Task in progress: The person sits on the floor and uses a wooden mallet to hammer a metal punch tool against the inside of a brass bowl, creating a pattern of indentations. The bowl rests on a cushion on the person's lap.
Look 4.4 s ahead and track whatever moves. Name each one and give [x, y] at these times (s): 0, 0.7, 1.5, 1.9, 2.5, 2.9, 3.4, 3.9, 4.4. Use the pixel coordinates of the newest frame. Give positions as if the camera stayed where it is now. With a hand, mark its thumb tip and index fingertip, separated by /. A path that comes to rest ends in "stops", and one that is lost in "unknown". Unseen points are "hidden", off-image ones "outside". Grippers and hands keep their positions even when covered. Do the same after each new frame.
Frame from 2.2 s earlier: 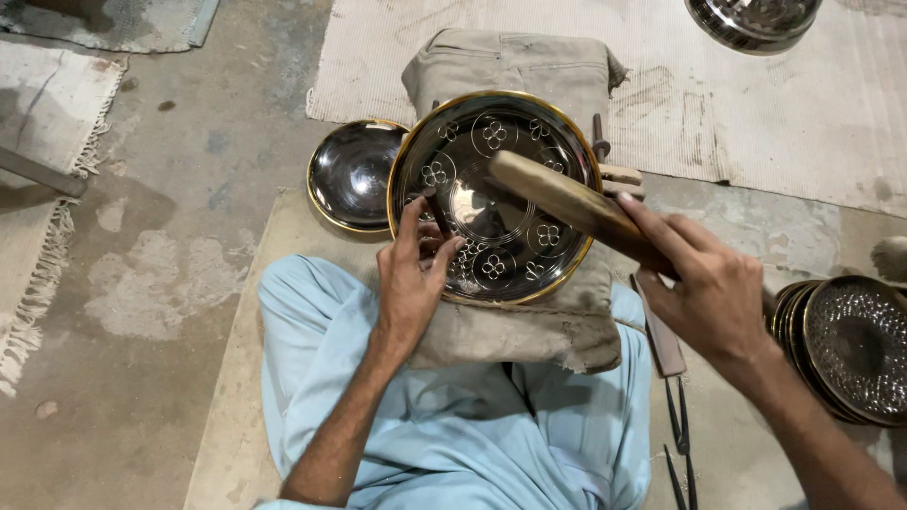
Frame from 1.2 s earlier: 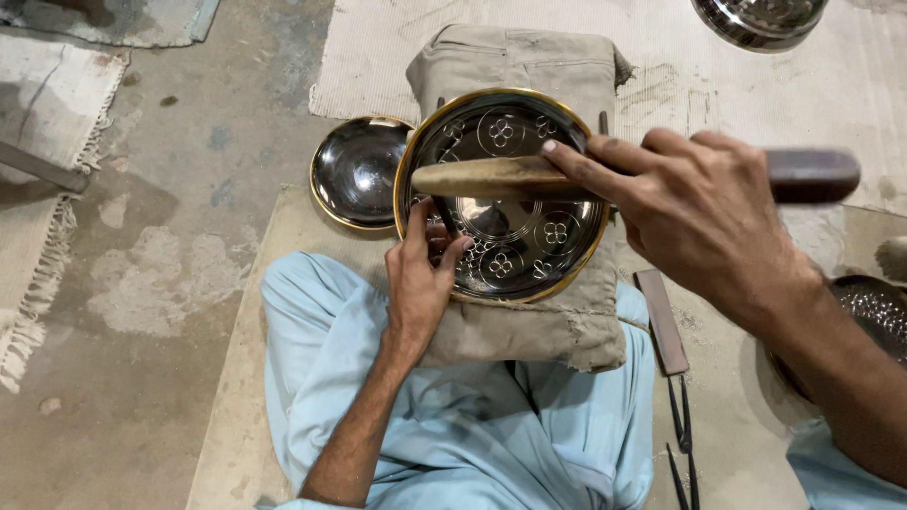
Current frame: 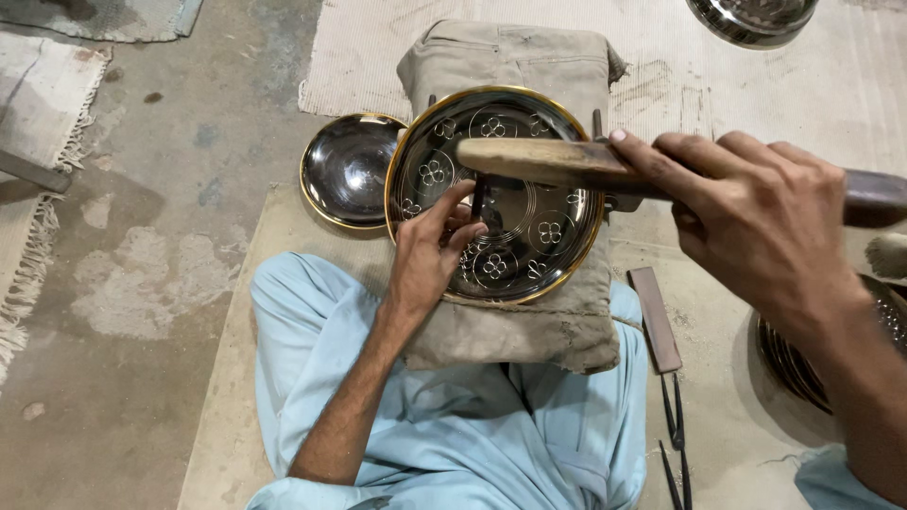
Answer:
long wooden mallet: [680, 173] [665, 179] [663, 220] [649, 237] [713, 228] [613, 186] [635, 178] [649, 166] [639, 179]
small dark metal punch: [478, 203] [471, 202] [498, 204] [508, 213] [477, 199] [466, 207] [472, 210] [483, 199] [501, 197]
left hand: [480, 227]/[474, 180] [483, 229]/[465, 180] [487, 232]/[498, 185] [487, 241]/[511, 197] [490, 227]/[472, 175] [489, 225]/[469, 194] [491, 225]/[466, 185] [497, 225]/[478, 175] [502, 228]/[499, 182]
right hand: [680, 190]/[630, 152] [673, 207]/[626, 154] [679, 246]/[661, 192] [668, 258]/[672, 210] [579, 310]/[588, 291] [614, 238]/[648, 164] [655, 178]/[596, 136] [670, 177]/[615, 129] [665, 198]/[642, 140]

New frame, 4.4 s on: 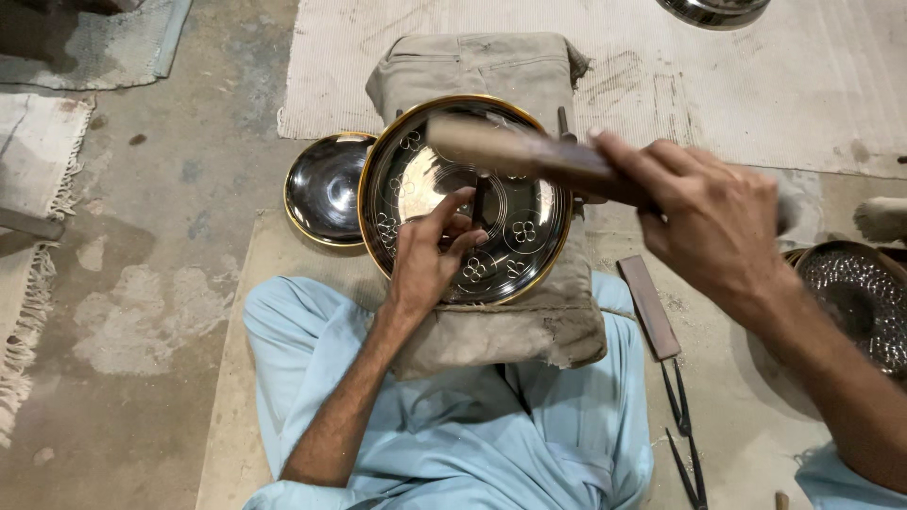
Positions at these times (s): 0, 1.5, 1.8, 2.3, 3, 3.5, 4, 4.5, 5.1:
long wooden mallet: [609, 173] [614, 269] [637, 213] [597, 186] [561, 107] [511, 131] [503, 133] [583, 156] [659, 232]
small dark metal punch: [479, 203] [528, 247] [483, 204] [492, 209] [474, 204] [448, 215] [454, 214] [496, 215] [515, 242]
left hand: [483, 233]/[475, 188] [486, 251]/[529, 235] [480, 238]/[482, 188] [480, 239]/[488, 192] [475, 235]/[466, 188] [470, 235]/[443, 192] [473, 238]/[452, 197] [485, 245]/[494, 199] [487, 261]/[522, 227]
right hand: [637, 189]/[607, 135] [636, 302]/[642, 271] [643, 290]/[675, 234] [653, 264]/[640, 193] [599, 178]/[594, 118] [580, 165]/[557, 115] [570, 158]/[552, 113] [625, 222]/[621, 173] [628, 294]/[636, 262]

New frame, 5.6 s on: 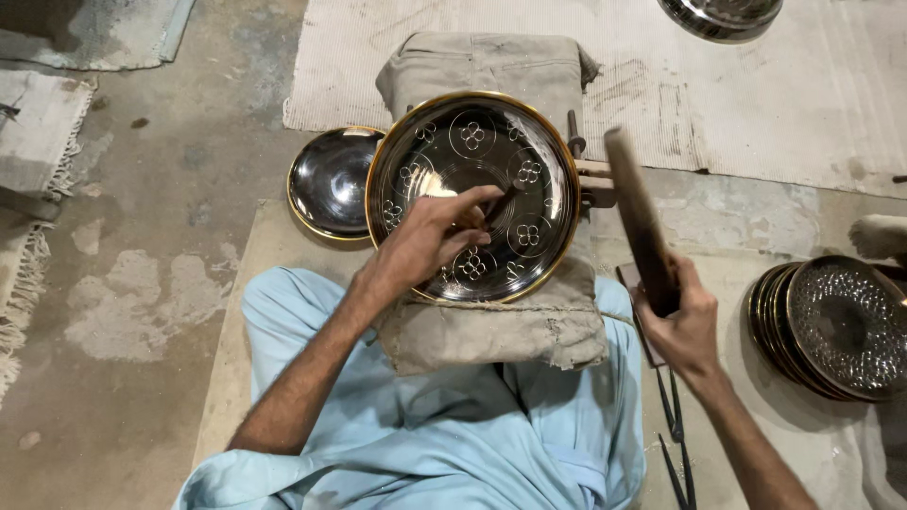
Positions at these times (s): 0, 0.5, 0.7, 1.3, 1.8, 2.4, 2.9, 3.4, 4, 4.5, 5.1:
long wooden mallet: [641, 227] [666, 207] [651, 190] [582, 212] [592, 176] [571, 161] [556, 164] [575, 174] [588, 216] [618, 288] [628, 233]
small dark metal punch: [500, 207] [507, 216] [511, 216] [501, 219] [484, 207] [454, 210] [440, 217] [464, 210] [500, 235] [512, 266] [496, 218]
left hand: [485, 241]/[502, 193] [488, 248]/[507, 200] [488, 247]/[506, 197] [484, 245]/[503, 198] [475, 237]/[478, 191] [468, 232]/[449, 192] [463, 234]/[435, 197] [475, 240]/[464, 200] [482, 257]/[503, 215] [476, 270]/[519, 249] [481, 248]/[498, 204]
right hand: [639, 289]/[659, 255] [658, 265]/[680, 208] [642, 252]/[665, 195] [630, 258]/[613, 206] [625, 230]/[599, 165] [603, 167]/[538, 134] [575, 159]/[514, 143] [612, 194]/[564, 156] [636, 250]/[630, 217] [630, 296]/[637, 279] [625, 287]/[647, 238]

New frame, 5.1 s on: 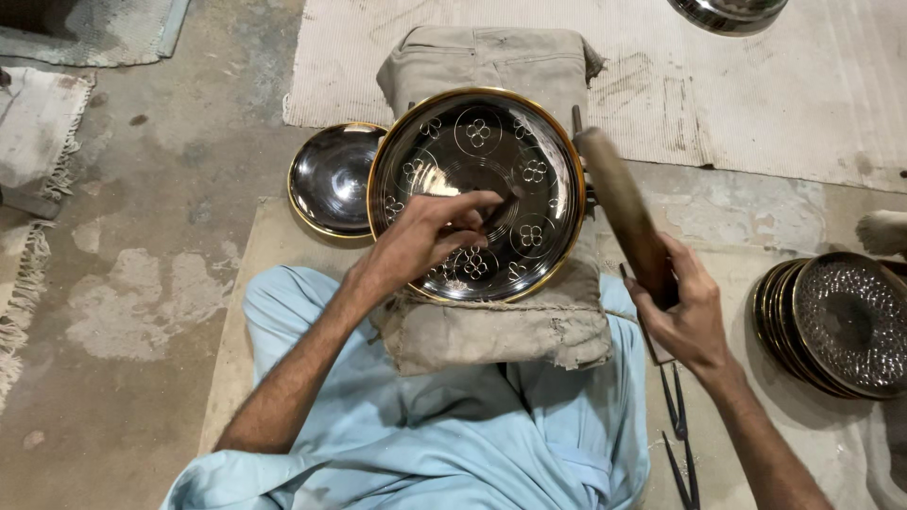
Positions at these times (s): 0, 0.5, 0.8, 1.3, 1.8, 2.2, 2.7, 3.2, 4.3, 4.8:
long wooden mallet: [633, 227] [654, 219] [594, 226] [593, 218] [603, 194] [601, 160] [560, 114] [575, 139] [600, 160] [598, 207]
small dark metal punch: [500, 211] [512, 220] [506, 219] [505, 217] [497, 210] [479, 201] [458, 201] [447, 207] [458, 206] [502, 221]
left hand: [484, 242]/[502, 196] [487, 249]/[513, 203] [488, 246]/[510, 200] [483, 245]/[504, 196] [479, 241]/[494, 194] [472, 238]/[474, 192] [469, 233]/[451, 186] [464, 232]/[440, 187] [472, 235]/[454, 189] [484, 252]/[499, 204]
right hand: [630, 282]/[653, 232] [650, 267]/[671, 212] [630, 265]/[634, 221] [635, 259]/[626, 210] [634, 253]/[620, 197] [646, 206]/[633, 144] [609, 177]/[594, 89] [590, 167]/[542, 120] [625, 169]/[567, 132] [647, 240]/[634, 191]

